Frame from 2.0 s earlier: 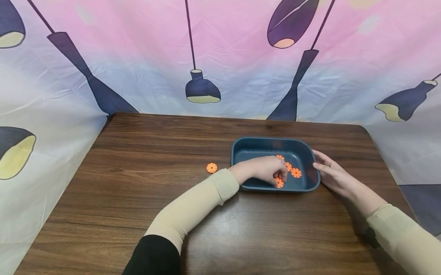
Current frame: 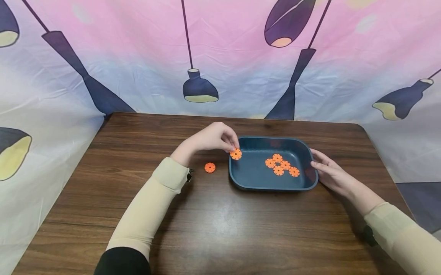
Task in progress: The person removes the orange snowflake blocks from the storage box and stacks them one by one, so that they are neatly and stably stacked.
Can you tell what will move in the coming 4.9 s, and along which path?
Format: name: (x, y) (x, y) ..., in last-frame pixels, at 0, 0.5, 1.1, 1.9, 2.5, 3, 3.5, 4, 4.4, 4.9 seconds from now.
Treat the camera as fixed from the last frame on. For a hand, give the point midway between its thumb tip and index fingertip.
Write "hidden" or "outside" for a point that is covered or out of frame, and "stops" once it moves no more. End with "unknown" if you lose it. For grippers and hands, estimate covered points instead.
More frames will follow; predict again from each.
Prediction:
orange snowflake block: (236, 154) (215, 159) (209, 164) stops
left hand: (230, 150) (209, 155) (203, 160) (203, 162) (207, 155) (228, 146) (250, 148) (262, 155) (267, 161) (268, 162)

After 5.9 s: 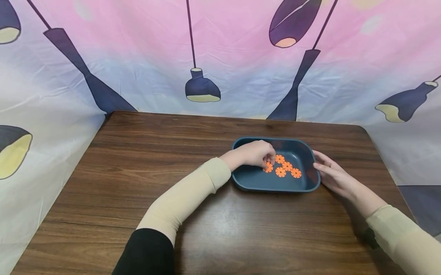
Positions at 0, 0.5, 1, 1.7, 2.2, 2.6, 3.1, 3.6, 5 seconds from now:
orange snowflake block: (268, 167) (262, 161) (243, 154) (217, 160) (211, 164) (211, 166) (212, 166) (212, 167) hidden
left hand: (266, 167) (260, 159) (238, 149) (212, 155) (207, 160) (206, 161) (206, 161) (207, 157) (262, 154)

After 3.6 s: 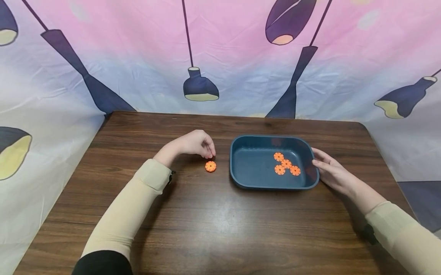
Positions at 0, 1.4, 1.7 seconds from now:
left hand: (206, 156) (260, 152) (269, 159)

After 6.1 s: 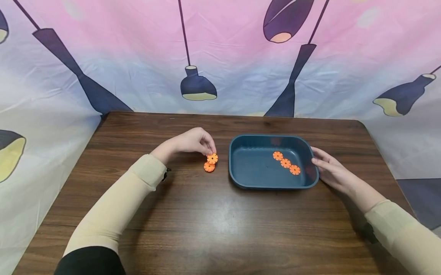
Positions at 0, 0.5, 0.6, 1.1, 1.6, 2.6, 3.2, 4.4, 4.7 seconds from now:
left hand: (207, 154) (204, 159) (204, 159) (204, 160) (204, 160) (228, 146) (254, 150) (274, 157) (274, 158)

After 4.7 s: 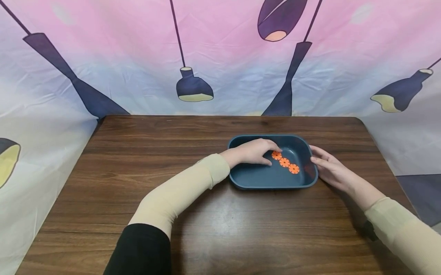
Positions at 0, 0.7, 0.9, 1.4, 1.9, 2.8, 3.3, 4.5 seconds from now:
orange snowflake block: (276, 155) (275, 158) (273, 159) (271, 161) (266, 160) (228, 150) (208, 157) (207, 166)
left hand: (273, 158) (272, 160) (272, 160) (270, 164) (263, 158) (225, 147) (203, 153) (200, 160)

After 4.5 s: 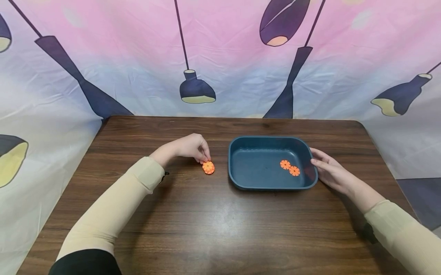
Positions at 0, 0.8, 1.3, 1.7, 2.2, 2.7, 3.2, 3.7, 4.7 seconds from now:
left hand: (201, 160) (202, 161) (205, 156) (217, 151) (242, 149) (262, 155) (273, 159) (279, 162) (281, 167)

